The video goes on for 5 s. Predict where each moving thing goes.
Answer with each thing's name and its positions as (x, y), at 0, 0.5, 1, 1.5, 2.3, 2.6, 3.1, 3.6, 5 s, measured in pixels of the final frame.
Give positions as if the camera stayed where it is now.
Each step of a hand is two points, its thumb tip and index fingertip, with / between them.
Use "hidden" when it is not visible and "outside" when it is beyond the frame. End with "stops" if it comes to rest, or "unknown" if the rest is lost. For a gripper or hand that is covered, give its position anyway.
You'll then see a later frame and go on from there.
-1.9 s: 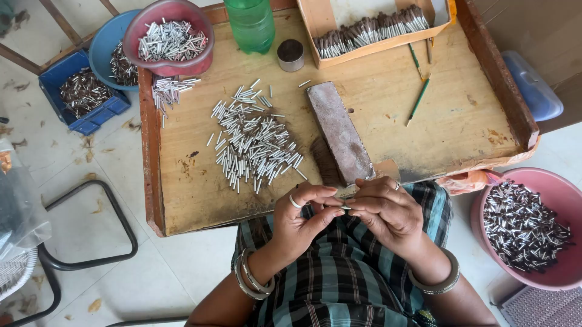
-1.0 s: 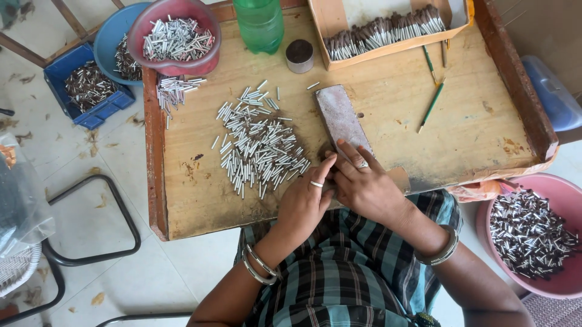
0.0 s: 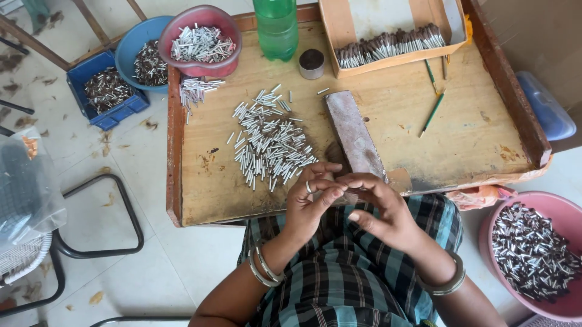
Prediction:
left hand: (346, 198)/(348, 194) (337, 200)/(341, 196) (276, 159)/(274, 155) (341, 206)/(344, 196) (342, 212)/(338, 195) (341, 213)/(338, 194) (347, 210)/(342, 192) (337, 194)/(335, 178) (349, 209)/(356, 190)
right hand: (351, 215)/(346, 192) (345, 199)/(346, 195) (350, 192)/(351, 187) (355, 204)/(355, 201) (351, 219)/(353, 206) (354, 220)/(354, 208) (359, 214)/(362, 205) (351, 203)/(352, 190) (359, 210)/(358, 205)

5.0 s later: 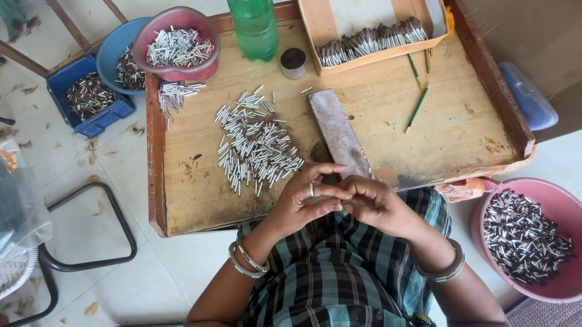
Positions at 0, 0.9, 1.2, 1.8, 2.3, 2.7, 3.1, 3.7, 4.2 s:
small silver metal ferrule: hidden hidden hidden (345, 202) (341, 209) (338, 211) (343, 214) hidden hidden
left hand: (339, 209)/(346, 190) (265, 157)/(258, 149) (230, 143)/(225, 142) (339, 207)/(344, 197) (335, 207)/(341, 200) (335, 215)/(334, 203) (336, 216)/(335, 205) (319, 196)/(319, 192) (311, 192)/(307, 168)
right hand: (351, 208)/(349, 204) (345, 200)/(344, 195) (345, 195)/(346, 189) (354, 204)/(355, 202) (347, 215)/(349, 206) (345, 221)/(345, 209) (349, 223)/(350, 210) (337, 210)/(334, 179) (332, 193)/(315, 152)

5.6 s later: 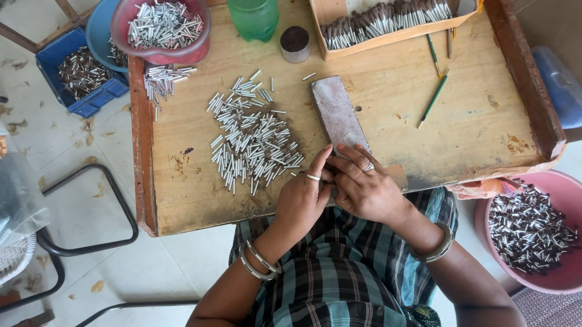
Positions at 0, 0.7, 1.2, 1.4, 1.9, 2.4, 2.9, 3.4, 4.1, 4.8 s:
left hand: (331, 188)/(327, 146) (349, 215)/(349, 208) (332, 205)/(336, 205) (281, 164)/(273, 153) (289, 174)/(291, 169) (341, 209)/(346, 200) (340, 216)/(340, 207) (343, 220)/(338, 202) (342, 217)/(339, 196) (323, 190)/(326, 161)
right hand: (339, 185)/(339, 178) (352, 224)/(343, 204) (347, 212)/(349, 209) (349, 199)/(348, 196) (347, 196)/(348, 193) (357, 209)/(359, 206) (352, 223)/(352, 210) (356, 225)/(357, 213) (355, 220)/(355, 212) (340, 180)/(340, 162)

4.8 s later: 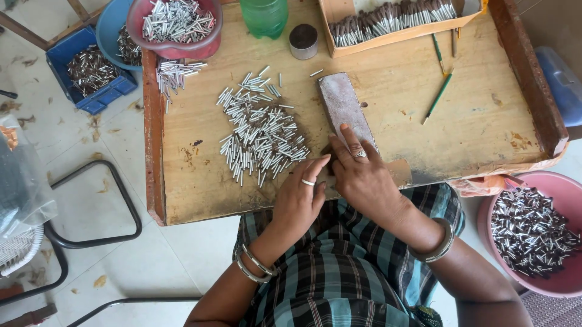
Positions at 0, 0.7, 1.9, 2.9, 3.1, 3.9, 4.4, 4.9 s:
left hand: (323, 184)/(326, 155) (347, 199)/(352, 167) (231, 140)/(226, 137) (344, 202)/(350, 191) (344, 202)/(346, 193) (347, 208)/(346, 184) (344, 204)/(340, 184) (345, 203)/(342, 181)
right hand: (340, 175)/(340, 157) (362, 192)/(361, 185) (351, 184)/(353, 179) (358, 204)/(359, 197) (354, 211)/(356, 200) (358, 216)/(360, 201) (364, 214)/(364, 199) (357, 209)/(358, 198)

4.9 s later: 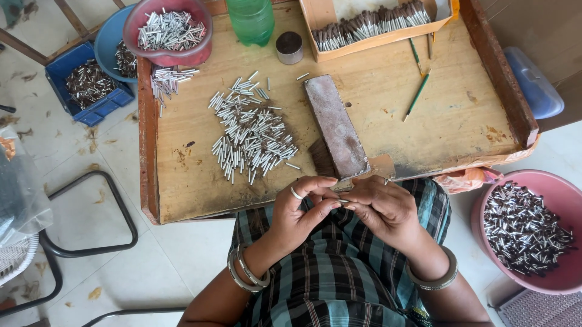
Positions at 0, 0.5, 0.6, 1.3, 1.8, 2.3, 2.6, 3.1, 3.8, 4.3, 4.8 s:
left hand: (335, 202)/(331, 180) (303, 179)/(301, 157) (310, 183)/(312, 159) (334, 192)/(333, 155) (326, 191)/(331, 190) (270, 159)/(269, 159) (234, 148)/(231, 148) (324, 195)/(332, 187) (336, 203)/(335, 192) (339, 209)/(334, 191) (339, 213)/(332, 197)
right hand: (346, 206)/(347, 196) (333, 177)/(335, 172) (330, 175)/(331, 162) (352, 191)/(350, 182) (330, 212)/(335, 188) (340, 195)/(341, 190) (344, 190)/(345, 184) (348, 195)/(346, 192) (347, 209)/(347, 200) (350, 214)/(351, 201) (353, 214)/(354, 205)

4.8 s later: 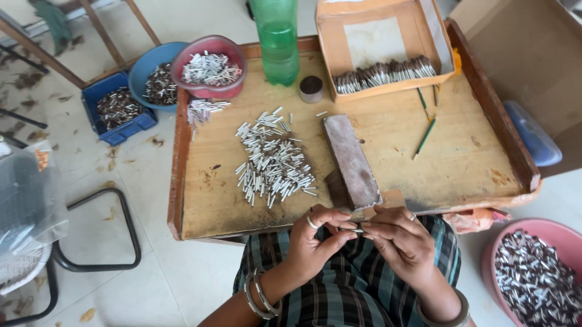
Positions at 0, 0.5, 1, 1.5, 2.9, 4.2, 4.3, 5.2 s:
left hand: (352, 234)/(346, 217) (357, 230)/(357, 221) (353, 228)/(358, 210) (312, 194)/(305, 171) (341, 219)/(343, 218) (344, 228)/(352, 223) (346, 230)/(352, 222) (348, 237)/(346, 220)
right hand: (365, 235)/(366, 226) (370, 233)/(371, 227) (369, 234)/(367, 227) (345, 205)/(346, 196) (345, 242)/(351, 216) (362, 228)/(359, 225) (363, 229)/(361, 227) (355, 245)/(356, 233)

